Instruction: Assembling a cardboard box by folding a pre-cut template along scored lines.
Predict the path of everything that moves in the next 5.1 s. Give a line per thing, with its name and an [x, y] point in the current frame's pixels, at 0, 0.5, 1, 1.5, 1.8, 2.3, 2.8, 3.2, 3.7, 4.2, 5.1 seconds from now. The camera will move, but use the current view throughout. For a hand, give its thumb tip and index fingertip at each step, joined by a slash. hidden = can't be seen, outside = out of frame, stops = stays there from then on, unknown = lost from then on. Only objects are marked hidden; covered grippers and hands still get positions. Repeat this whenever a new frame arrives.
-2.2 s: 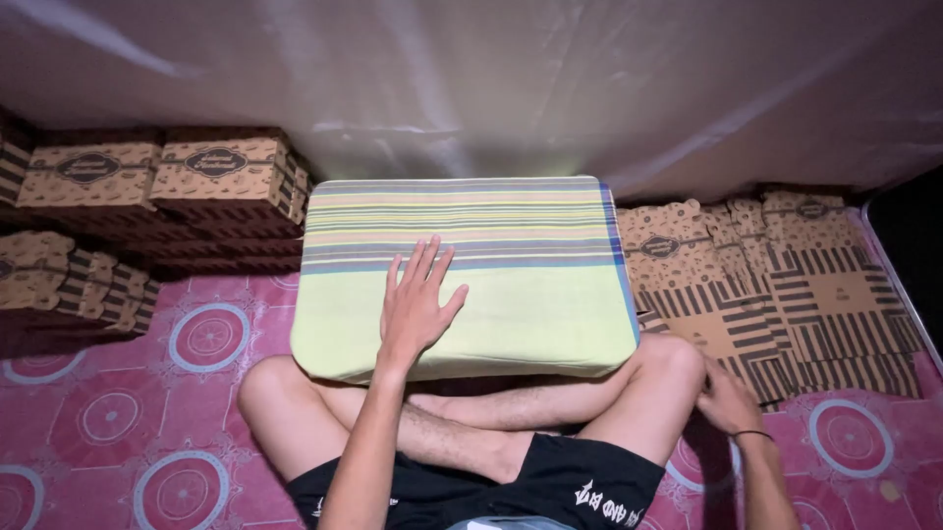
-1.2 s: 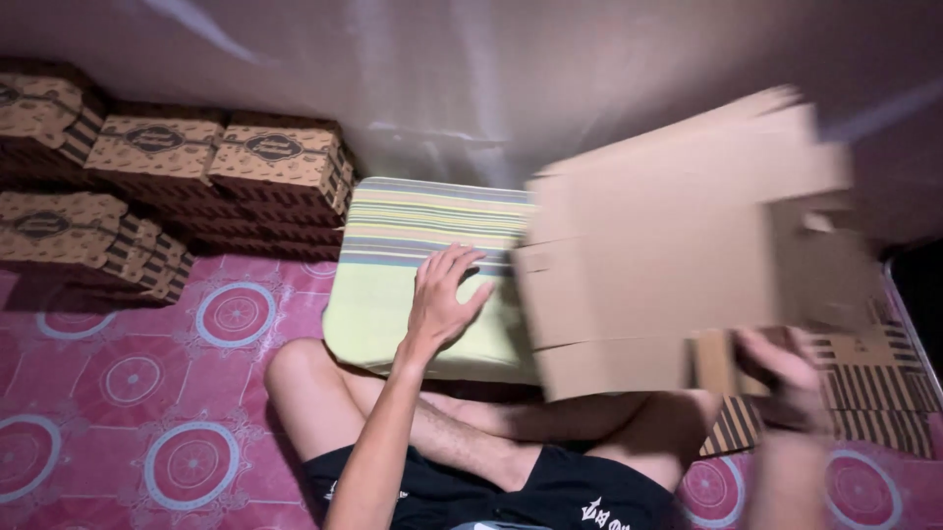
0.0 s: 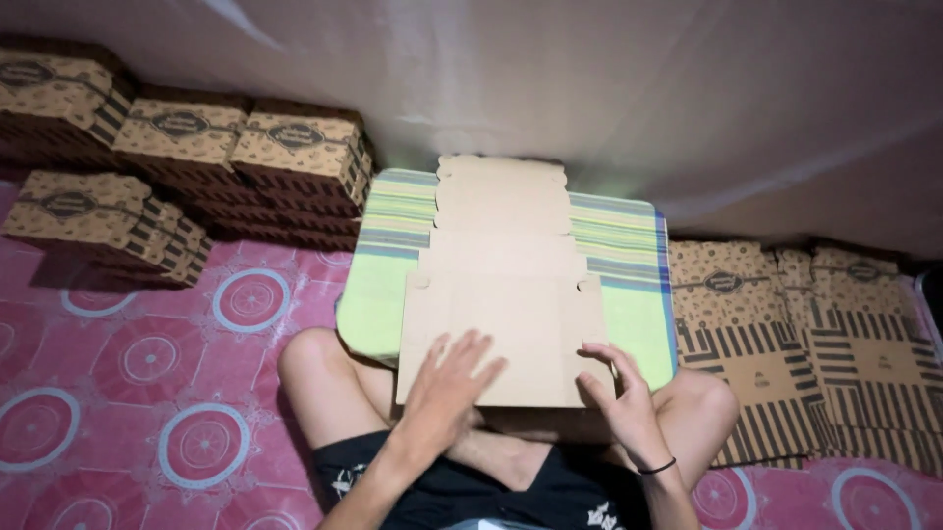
printed brown cardboard box template: [502, 283] [505, 259] stops
left hand: [466, 413]/[500, 361] [481, 339]/[485, 309] [516, 355]/[519, 304] [515, 369]/[519, 329] [506, 369]/[506, 324] [441, 359]/[436, 328] [435, 345]/[435, 330] [438, 348]/[438, 330] [442, 349]/[442, 329] [437, 350]/[440, 327] [454, 347]/[441, 322]
right hand: [583, 381]/[583, 351] [572, 320]/[582, 327] [499, 369]/[521, 309] [517, 373]/[524, 308] [517, 377]/[522, 325] [530, 369]/[553, 316] [426, 325]/[430, 279] [437, 349]/[442, 299] [456, 370]/[461, 314] [522, 358]/[533, 303] [573, 356]/[573, 321]

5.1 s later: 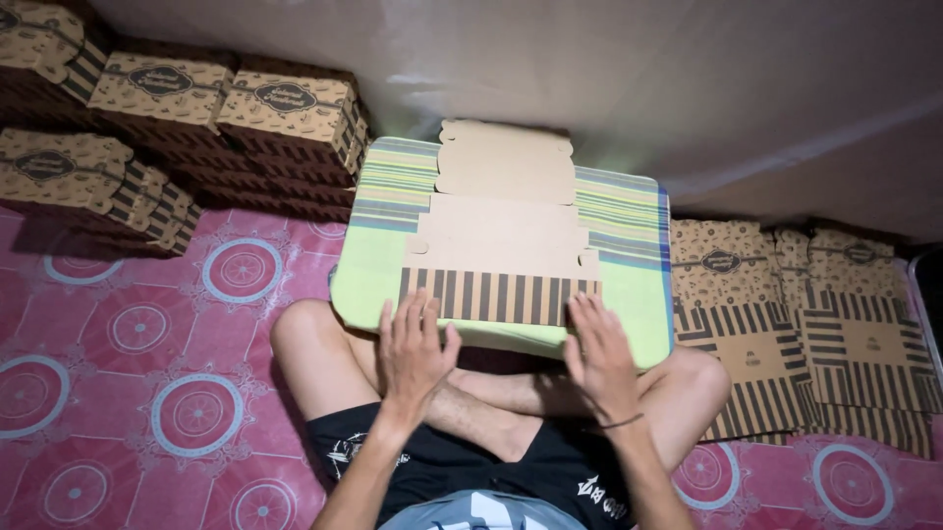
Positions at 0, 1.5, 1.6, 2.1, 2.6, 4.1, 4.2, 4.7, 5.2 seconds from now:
printed brown cardboard box template: [504, 228] [504, 227] [506, 228] [506, 231] [501, 234] [507, 261] [506, 265] [503, 253] [508, 255]
left hand: [449, 323]/[436, 299] [471, 343]/[471, 308] [439, 336]/[437, 300] [500, 340]/[513, 298] [475, 333]/[477, 281] [506, 298]/[493, 271] [508, 303]/[492, 286] [503, 252]/[488, 237] [511, 279]/[505, 240]
right hand: [569, 334]/[570, 299] [560, 331]/[565, 296] [560, 332]/[564, 297] [554, 334]/[561, 300] [541, 335]/[553, 298] [586, 297]/[596, 285] [585, 307]/[593, 298] [559, 266]/[575, 244] [514, 282]/[522, 246]

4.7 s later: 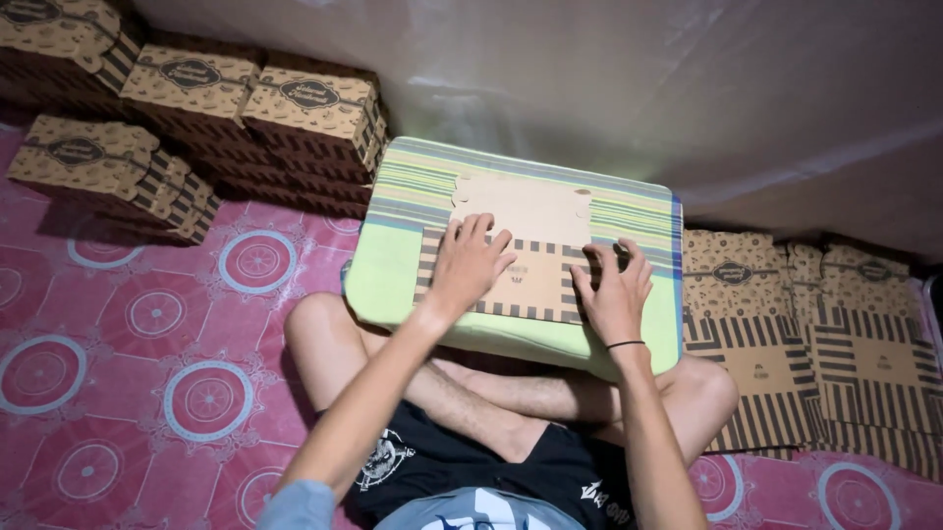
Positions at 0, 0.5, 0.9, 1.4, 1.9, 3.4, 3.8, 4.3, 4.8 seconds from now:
left hand: [517, 255]/[503, 240] [525, 282]/[520, 243] [526, 283]/[519, 243] [527, 280]/[519, 242] [531, 286]/[521, 241] [533, 306]/[527, 291] [534, 291]/[532, 297] [495, 282]/[496, 289] [465, 279]/[469, 285]
right hand: [572, 270]/[588, 249] [527, 285]/[536, 250] [597, 283]/[607, 255] [575, 333]/[596, 308] [563, 321]/[572, 289] [551, 317]/[541, 297] [560, 291]/[544, 294] [583, 292]/[564, 297] [586, 298]/[570, 306]

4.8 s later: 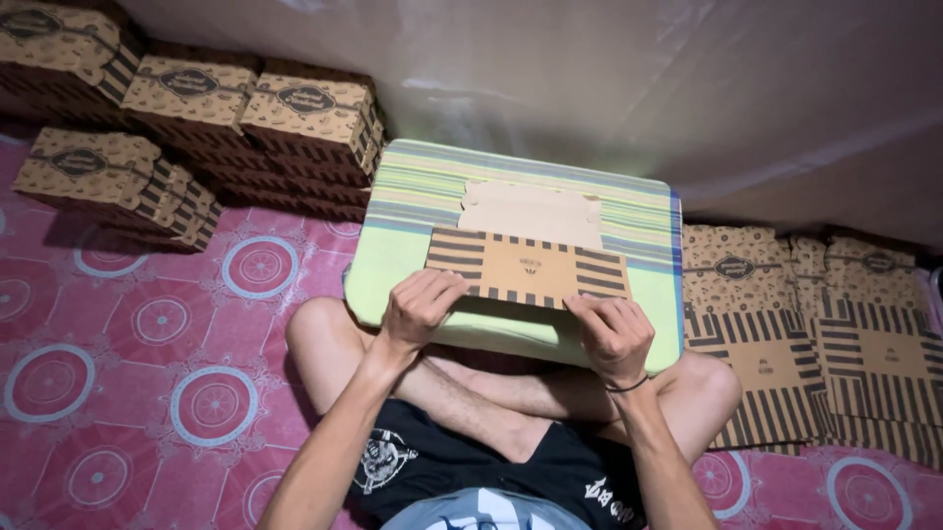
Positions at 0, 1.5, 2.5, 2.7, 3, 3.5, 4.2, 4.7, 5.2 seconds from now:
printed brown cardboard box template: [529, 250] [515, 245] [501, 243] [502, 244] [500, 246] [508, 243] [507, 244] [507, 245] [521, 249]
left hand: [463, 281]/[467, 287] [515, 277]/[523, 290] [529, 273]/[534, 290] [527, 277]/[533, 292] [529, 276]/[536, 290] [536, 278]/[544, 295] [543, 284]/[543, 300] [498, 280]/[499, 288] [478, 280]/[491, 286]
right hand: [584, 298]/[569, 306] [554, 289]/[541, 287] [595, 288]/[585, 282] [591, 295]/[595, 284] [594, 296]/[596, 296] [571, 295]/[560, 296] [566, 296]/[556, 301] [582, 302]/[562, 294] [581, 295]/[565, 298]

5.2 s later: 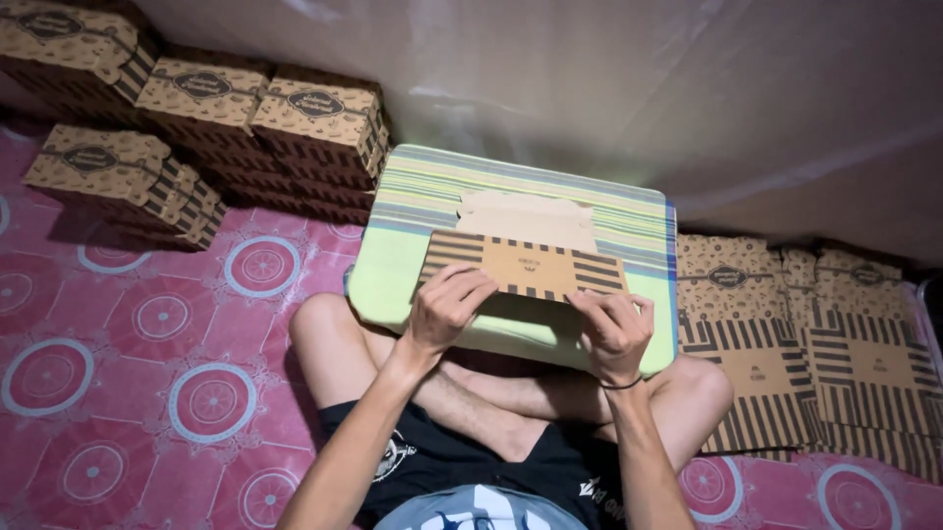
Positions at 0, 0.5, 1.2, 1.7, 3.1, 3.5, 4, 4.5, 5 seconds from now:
printed brown cardboard box template: [526, 249] [531, 245] [537, 248] [525, 247] [521, 259] [520, 277] [526, 281] [530, 252] [506, 246]
left hand: [484, 278]/[496, 285] [464, 273]/[475, 276] [439, 273]/[447, 278] [506, 291]/[516, 293] [518, 311]/[485, 294] [476, 277]/[466, 248] [533, 323]/[508, 258] [505, 170]/[524, 143] [521, 335]/[513, 288]
right hand: [583, 295]/[568, 298] [589, 296]/[569, 295] [599, 303]/[588, 302] [559, 301]/[552, 292] [541, 335]/[535, 324] [573, 296]/[591, 277] [597, 306]/[579, 298] [563, 339]/[552, 339] [541, 343]/[541, 330]

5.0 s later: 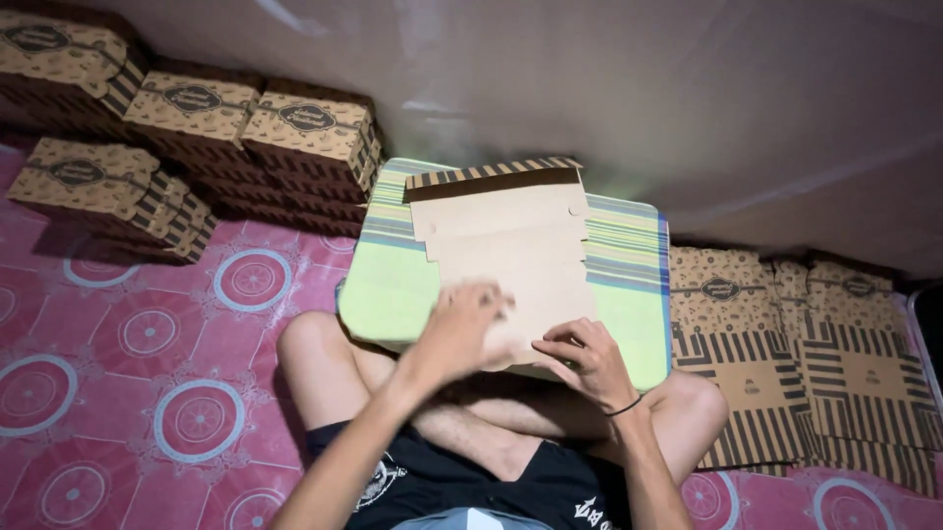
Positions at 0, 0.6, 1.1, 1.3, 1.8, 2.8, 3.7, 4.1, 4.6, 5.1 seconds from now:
printed brown cardboard box template: [504, 261] [518, 255] [518, 245] [522, 246] [518, 242] [523, 246] [525, 245] [528, 244] [527, 245] [520, 251]
left hand: [518, 350]/[510, 303] [493, 324]/[502, 321] [528, 302]/[529, 312] [519, 294]/[530, 310] [531, 297]/[539, 307] [471, 298]/[468, 297] [543, 304]/[547, 311] [554, 303]/[552, 305] [515, 296]/[505, 294] [496, 304]/[488, 300]
right hand: [537, 359]/[538, 346] [524, 332]/[532, 320] [566, 313]/[545, 309] [568, 308]/[556, 308] [573, 306]/[564, 306] [599, 314]/[587, 316] [566, 309]/[561, 308] [595, 311]/[572, 305] [590, 312]/[578, 312] [604, 317]/[604, 315]

